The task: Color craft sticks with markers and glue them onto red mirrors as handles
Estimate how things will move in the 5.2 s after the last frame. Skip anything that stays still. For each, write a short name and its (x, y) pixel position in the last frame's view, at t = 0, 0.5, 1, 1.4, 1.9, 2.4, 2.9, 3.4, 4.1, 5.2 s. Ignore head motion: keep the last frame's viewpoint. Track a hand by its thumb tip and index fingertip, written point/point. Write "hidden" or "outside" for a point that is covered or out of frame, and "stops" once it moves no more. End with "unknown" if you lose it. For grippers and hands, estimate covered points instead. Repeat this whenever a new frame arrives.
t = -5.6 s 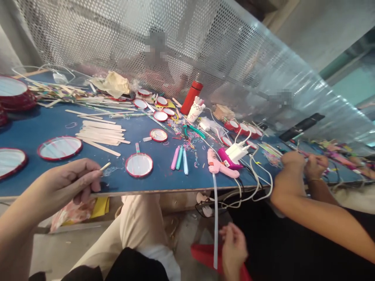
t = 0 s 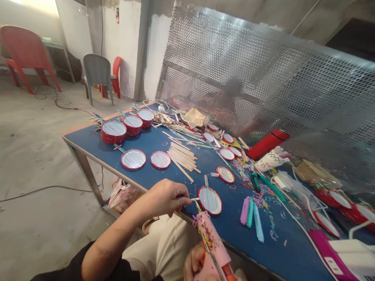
small red-rimmed mirror with handle: (210, 200) (210, 200) (210, 200) (210, 200) (210, 200) (207, 197) (209, 200) (200, 224) (196, 222) (196, 222)
pink hot glue gun: hidden (312, 270) (291, 228) (287, 230) (289, 229) (294, 240) stops
short craft stick piece: (195, 200) (193, 194) (192, 189) (192, 188) (192, 187) (191, 188) stops
left hand: (189, 201)/(182, 207) (191, 195)/(183, 203) (191, 192)/(185, 198) (190, 190)/(183, 196) (191, 191)/(183, 195) (188, 192)/(183, 196) (188, 191)/(183, 198) stops

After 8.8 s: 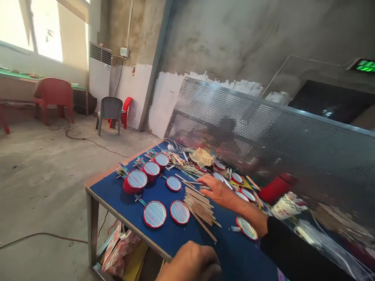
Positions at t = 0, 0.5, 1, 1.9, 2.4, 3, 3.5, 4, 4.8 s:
purple marker: (286, 280) (286, 280) (286, 280) (286, 280) (288, 254) (257, 226) (215, 222) (232, 245) outside
wooden craft stick: (204, 226) (204, 226) (204, 226) (204, 226) (204, 226) (204, 226) (201, 221) (216, 227) (233, 279)
left hand: (222, 271)/(217, 278) (230, 258)/(213, 269) outside (225, 267)/outside outside outside outside (221, 234)/(212, 234) outside
right hand: (202, 190)/(195, 185) (315, 272)/outside unknown

